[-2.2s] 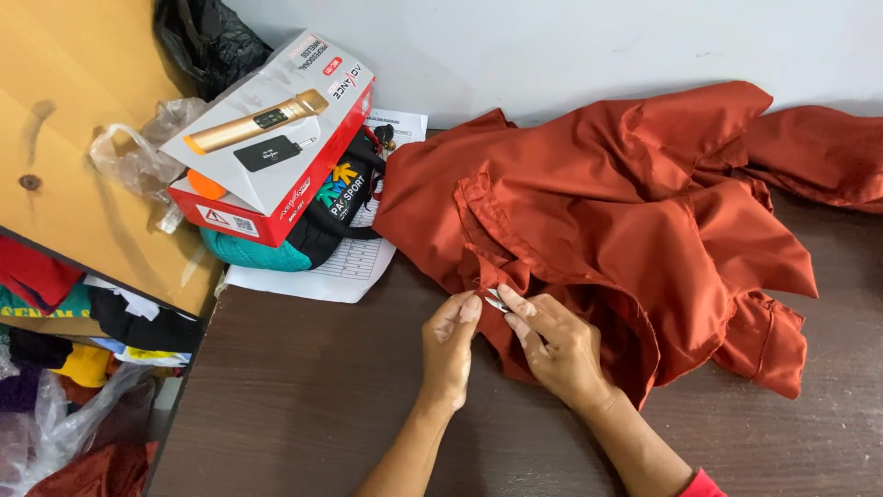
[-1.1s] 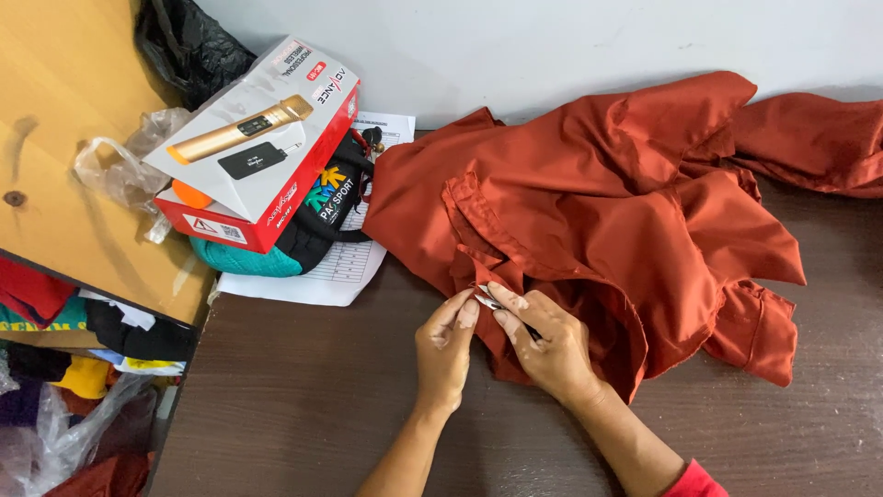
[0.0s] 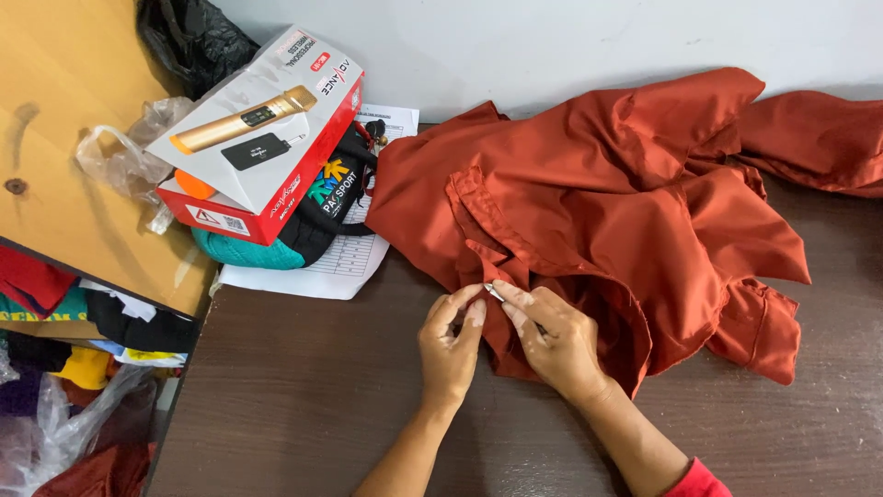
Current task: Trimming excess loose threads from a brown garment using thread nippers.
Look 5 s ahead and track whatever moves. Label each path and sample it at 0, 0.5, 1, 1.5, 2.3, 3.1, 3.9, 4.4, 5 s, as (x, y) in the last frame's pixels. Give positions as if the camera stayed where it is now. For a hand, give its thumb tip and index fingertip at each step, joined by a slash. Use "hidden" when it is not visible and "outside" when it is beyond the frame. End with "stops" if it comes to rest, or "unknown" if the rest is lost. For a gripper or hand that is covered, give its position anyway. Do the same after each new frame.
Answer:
rust-brown garment: (600, 222) (594, 224) (590, 226) (585, 227) stops
metal thread nippers: (502, 300) (571, 320) (528, 396) (518, 342) (532, 321) (538, 329) (528, 321) (530, 325) (535, 322)
left hand: (479, 306)/(481, 288) (461, 295)/(460, 278) (458, 294)/(462, 284) (484, 307)/(482, 305) (478, 306)/(477, 296) (449, 295)/(444, 275) (464, 297)/(458, 290) (474, 302)/(465, 289) (480, 301)/(471, 288)
right hand: (511, 304)/(499, 282) (530, 315)/(530, 359) (489, 395)/(481, 393) (496, 347)/(515, 359) (520, 328)/(529, 311) (505, 337)/(506, 328) (520, 333)/(522, 319) (515, 330)/(525, 314) (510, 332)/(523, 321)

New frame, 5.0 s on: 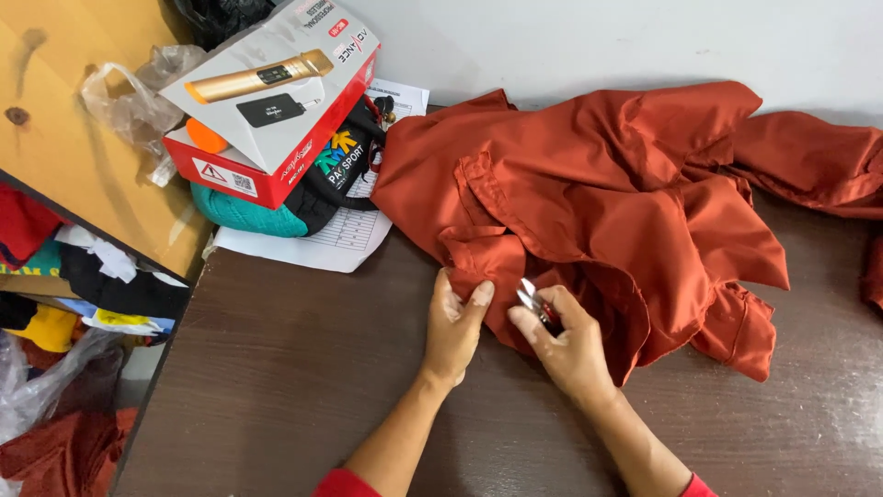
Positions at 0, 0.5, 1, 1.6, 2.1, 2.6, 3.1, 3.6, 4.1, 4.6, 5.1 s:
metal thread nippers: (538, 306) (552, 297) (513, 270) (524, 287) (508, 321) (552, 279) (573, 265) (566, 272) (543, 307) (535, 372) (541, 324)
left hand: (489, 282)/(481, 269) (513, 319)/(468, 288) (471, 383)/(474, 412) (432, 272)/(425, 264) (461, 281)/(469, 278) (504, 322)/(492, 272) (490, 331)/(501, 275) (514, 330)/(499, 276) (504, 327)/(508, 286) (495, 324)/(510, 288) (509, 329)/(512, 294)
right hand: (513, 315)/(526, 306) (530, 295)/(518, 302) (513, 278)/(506, 283) (497, 285)/(503, 271) (477, 314)/(488, 286) (520, 284)/(528, 298) (539, 266)/(537, 281) (531, 267)/(537, 271) (522, 303)/(524, 283) (509, 384)/(516, 393) (537, 332)/(550, 316)

